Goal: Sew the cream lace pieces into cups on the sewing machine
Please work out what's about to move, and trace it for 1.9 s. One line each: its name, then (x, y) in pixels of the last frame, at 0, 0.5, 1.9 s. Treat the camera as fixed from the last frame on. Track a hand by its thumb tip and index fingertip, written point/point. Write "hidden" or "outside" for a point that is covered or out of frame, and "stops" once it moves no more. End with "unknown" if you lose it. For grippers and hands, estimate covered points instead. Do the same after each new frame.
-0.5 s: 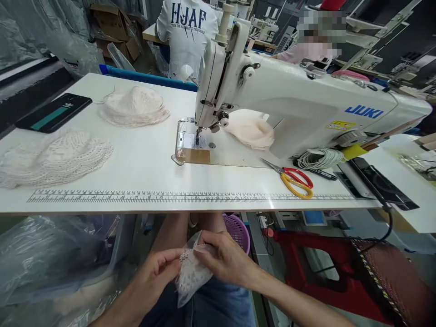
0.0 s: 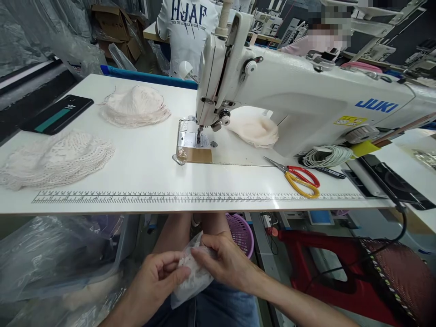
cream lace piece with sheer lining: (191, 273) (190, 261) (180, 273)
left hand: (194, 268)/(199, 263) (184, 263)/(173, 279) (182, 279)/(170, 289)
right hand: (194, 250)/(210, 263) (206, 251)/(211, 260) (197, 277)/(198, 272)

